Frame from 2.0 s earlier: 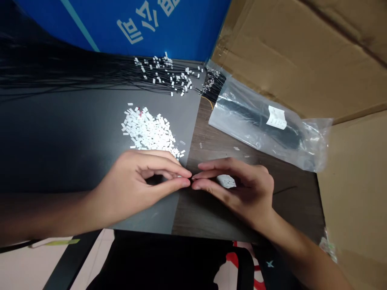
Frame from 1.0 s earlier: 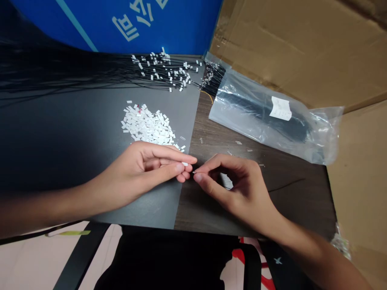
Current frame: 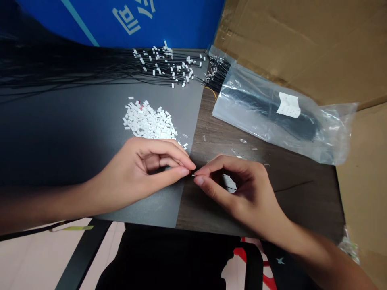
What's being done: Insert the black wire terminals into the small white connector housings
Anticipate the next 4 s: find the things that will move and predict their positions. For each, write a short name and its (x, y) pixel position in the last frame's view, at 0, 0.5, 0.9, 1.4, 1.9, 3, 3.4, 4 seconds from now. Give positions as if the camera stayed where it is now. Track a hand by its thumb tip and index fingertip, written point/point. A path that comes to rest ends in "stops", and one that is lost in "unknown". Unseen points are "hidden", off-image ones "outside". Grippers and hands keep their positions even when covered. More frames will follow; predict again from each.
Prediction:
thin black wire with metal terminal: (254, 186) (253, 186) (253, 187) (254, 188) (253, 192) (255, 194) (254, 194) (253, 191)
small white connector housing: (190, 172) (191, 172) (190, 173) (193, 177) (193, 183) (195, 186) (195, 189) (194, 181)
left hand: (192, 174)/(196, 174) (193, 179)/(191, 175) (192, 181)/(193, 174) (195, 184)/(198, 180) (193, 183)/(199, 189) (197, 187)/(204, 189) (199, 192)/(201, 192) (195, 182)/(202, 183)
right hand: (192, 180)/(195, 184) (192, 178)/(194, 184) (187, 184)/(195, 187) (183, 187)/(194, 190) (184, 198)/(199, 198) (186, 202)/(198, 200) (188, 206)/(196, 204) (186, 196)/(195, 192)

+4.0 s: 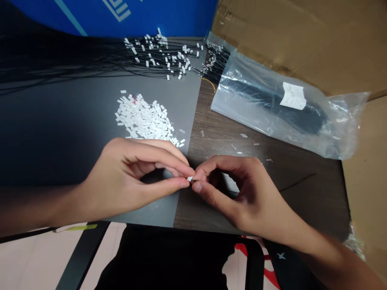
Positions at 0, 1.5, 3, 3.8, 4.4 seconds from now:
left hand: (192, 179)/(199, 181) (189, 178)/(196, 178) (124, 29)/(136, 40) (122, 89)/(139, 101) (121, 91)/(136, 102)
right hand: (182, 195)/(192, 191) (193, 183)/(193, 191) (184, 68)/(191, 60) (192, 40)/(189, 40) (198, 15)/(191, 21)

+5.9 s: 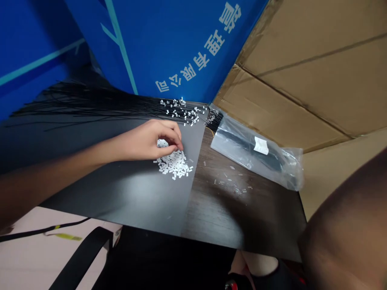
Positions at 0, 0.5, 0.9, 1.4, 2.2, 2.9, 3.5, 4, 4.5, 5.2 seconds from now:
thin black wire with metal terminal: (227, 120) (233, 154) (239, 193) (234, 190) (237, 193) (236, 191) (235, 195) stops
left hand: (178, 147)/(181, 153) (210, 195)/(212, 192) (206, 198)/(204, 199) (200, 190)/(202, 189) (203, 185)/(204, 183) (206, 192)/(203, 189) (201, 189)/(207, 190) (204, 188)/(204, 182) stops

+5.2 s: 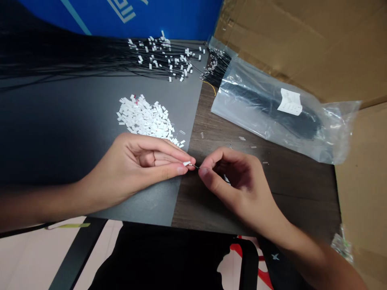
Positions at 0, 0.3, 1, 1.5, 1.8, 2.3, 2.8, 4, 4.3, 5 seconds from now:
small white connector housing: (187, 164) (187, 167) (188, 168) (188, 168) (188, 170) (190, 174) (190, 173) (191, 177) (191, 175) (191, 173)
left hand: (193, 171)/(194, 163) (190, 175)/(188, 170) (194, 179)/(185, 174) (196, 181)/(184, 174) (200, 180)/(187, 177) (200, 182)/(191, 182) (201, 184)/(189, 182) (192, 181)/(196, 183) (197, 178)/(195, 183) (197, 182)/(193, 181)
right hand: (189, 179)/(202, 180) (183, 186)/(203, 186) (182, 184)/(202, 184) (182, 184)/(202, 184) (181, 184)/(200, 186) (178, 184)/(202, 187) (184, 186)/(201, 188) (190, 190)/(200, 192) (181, 190)/(200, 190) (176, 189)/(200, 189)

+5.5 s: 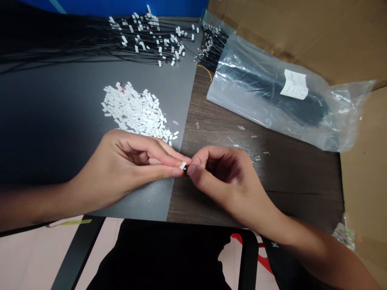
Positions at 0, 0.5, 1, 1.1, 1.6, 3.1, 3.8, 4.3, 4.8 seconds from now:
left hand: (194, 175)/(183, 173) (192, 174)/(183, 174) (186, 170)/(187, 177) (185, 170)/(186, 177) (184, 167)/(180, 167) (115, 45)/(119, 45) (176, 142)/(179, 147) (175, 133)/(174, 144) (166, 135)/(159, 142)
right hand: (162, 182)/(196, 183) (160, 180)/(193, 182) (162, 185)/(193, 183) (163, 183)/(192, 183) (171, 174)/(182, 175) unknown

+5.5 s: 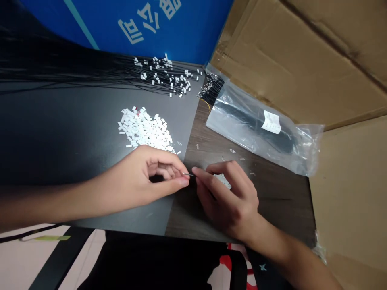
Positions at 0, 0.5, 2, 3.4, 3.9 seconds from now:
thin black wire with metal terminal: (233, 185) (242, 200) (239, 195) stops
left hand: (190, 181)/(188, 183) (191, 182)/(189, 184) (192, 179)/(192, 179) (192, 189)/(199, 179) (192, 187)/(201, 178)
right hand: (203, 176)/(195, 172) (195, 180)/(191, 178) (199, 180)/(201, 188) (196, 183)/(197, 191) (195, 184)/(197, 192)

